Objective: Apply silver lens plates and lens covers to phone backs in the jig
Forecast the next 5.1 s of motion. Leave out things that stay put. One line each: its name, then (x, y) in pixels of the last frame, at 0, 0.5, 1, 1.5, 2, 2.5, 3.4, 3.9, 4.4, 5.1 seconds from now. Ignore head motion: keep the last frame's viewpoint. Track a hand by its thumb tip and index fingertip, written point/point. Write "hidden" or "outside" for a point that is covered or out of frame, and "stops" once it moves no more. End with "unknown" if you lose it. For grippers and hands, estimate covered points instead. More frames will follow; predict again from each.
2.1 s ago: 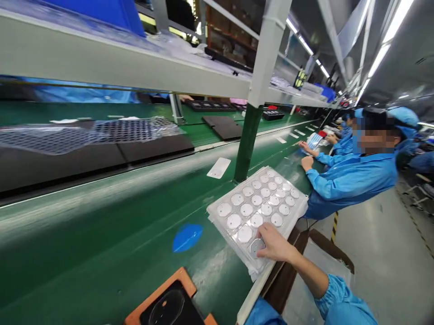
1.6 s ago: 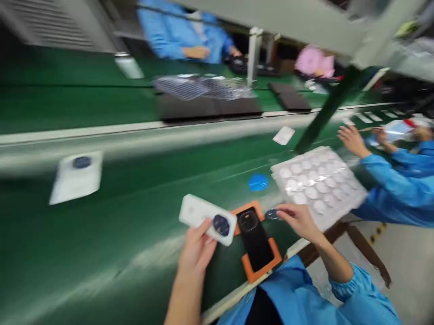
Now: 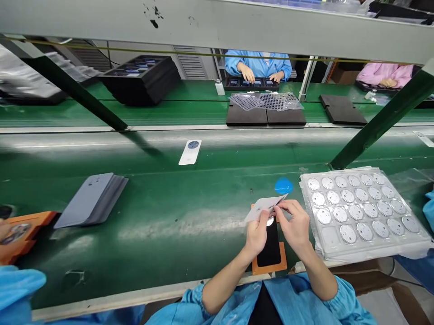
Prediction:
white phone back cover: (266, 207) (273, 213) (271, 212) (243, 198) (260, 228) (271, 237) (269, 243) (269, 241) (275, 229) (319, 229)
left hand: (266, 210)/(273, 205) (273, 217)/(277, 200) (273, 216)/(275, 203) (240, 198)/(245, 194) (253, 230)/(258, 216) (256, 232)/(267, 222) (255, 241)/(263, 222) (257, 245)/(263, 228) (258, 238)/(258, 210) (293, 240)/(295, 236)
right hand: (280, 207)/(277, 209) (279, 207)/(275, 206) (278, 205)/(275, 208) (291, 193)/(290, 196) (281, 212)/(275, 202) (281, 226)/(269, 220) (279, 236)/(266, 218) (281, 242)/(269, 223) (283, 236)/(271, 228) (313, 229)/(298, 224)

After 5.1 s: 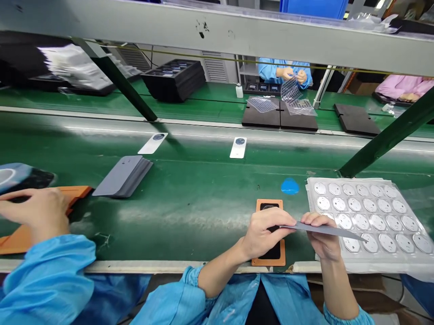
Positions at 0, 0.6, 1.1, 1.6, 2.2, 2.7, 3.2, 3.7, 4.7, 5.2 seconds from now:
white phone back cover: (321, 230) (301, 223) (274, 220) (260, 202) (297, 156) (316, 147) stops
white phone back cover: (239, 147) (239, 147) (239, 147) (239, 147) (239, 147) (250, 147) (257, 146) (263, 146) (274, 142) (275, 163)
round silver lens plate: hidden hidden hidden hidden (321, 208) (321, 208) (319, 203) (293, 205) (269, 210) hidden
left hand: (295, 230)/(296, 227) (288, 219)/(289, 223) unknown
right hand: (315, 227)/(301, 220) (291, 226)/(289, 225) (267, 225)/(273, 223) (243, 213)/(249, 207) (282, 165)/(282, 165) (325, 213)/(324, 221) (324, 195)/(322, 191) (300, 204)/(295, 201) (265, 221)/(265, 220) unknown

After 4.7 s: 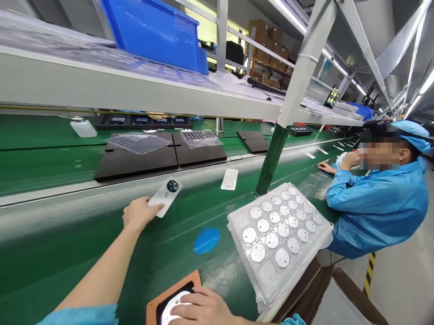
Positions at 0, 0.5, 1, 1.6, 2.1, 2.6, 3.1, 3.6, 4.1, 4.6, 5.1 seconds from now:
white phone back cover: (165, 196) (164, 237) outside (158, 301) (175, 290) (187, 294) outside outside outside outside outside
round silver lens plate: (176, 310) hidden hidden outside outside outside outside hidden hidden hidden hidden

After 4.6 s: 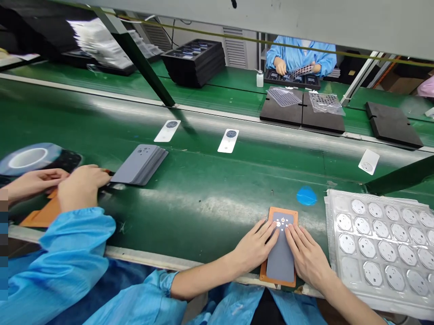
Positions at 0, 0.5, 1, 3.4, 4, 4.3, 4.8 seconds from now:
white phone back cover: (281, 246) (281, 249) (271, 240) hidden (292, 203) (291, 204) (298, 206)
left hand: (270, 243)/(278, 231) (269, 248)/(280, 233) (289, 245)/(283, 237) (276, 215)/(275, 215) (289, 212)/(281, 210) (288, 211)/(281, 209) (291, 212)/(287, 210)
right hand: (294, 250)/(285, 231) (299, 252)/(285, 233) (296, 242)/(293, 245) unknown

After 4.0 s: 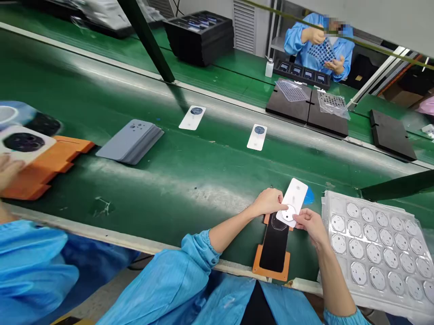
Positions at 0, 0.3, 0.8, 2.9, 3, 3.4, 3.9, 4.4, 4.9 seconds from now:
white phone back cover: (292, 201) (291, 201) (298, 204) hidden hidden (359, 178) stops
white phone back cover: (257, 137) (257, 137) (257, 137) (278, 155) (278, 156) (295, 154) (252, 155) (266, 189) (286, 205)
round silver lens plate: (288, 213) (286, 212) (292, 214) hidden hidden (352, 178) stops
round silver lens plate: hidden hidden hidden hidden hidden (308, 234) (280, 220) (281, 220) (294, 224)
left hand: (287, 209)/(280, 206) (286, 209)/(279, 206) (289, 210)/(285, 208) (293, 146)/(269, 136) (294, 147)/(269, 138) (283, 139)/(275, 144) (231, 152)/(233, 147) (263, 187)/(260, 177) (289, 211)/(281, 203)

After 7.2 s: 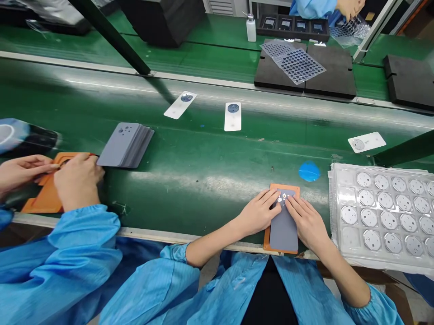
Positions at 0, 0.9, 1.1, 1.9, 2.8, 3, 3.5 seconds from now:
white phone back cover: (284, 220) (283, 219) (284, 221) (324, 227) (330, 230) stops
left hand: (272, 212)/(281, 208) (274, 219)/(281, 209) (272, 223)/(280, 210) (302, 229)/(305, 227) (313, 234)/(311, 233) (315, 237)/(312, 226) (311, 230)/(314, 229)
right hand: (298, 216)/(284, 203) (298, 226)/(288, 205) (299, 229)/(288, 208) (316, 226)/(318, 220) (317, 226)/(314, 223) (318, 224)/(314, 222) (326, 215)/(314, 216)

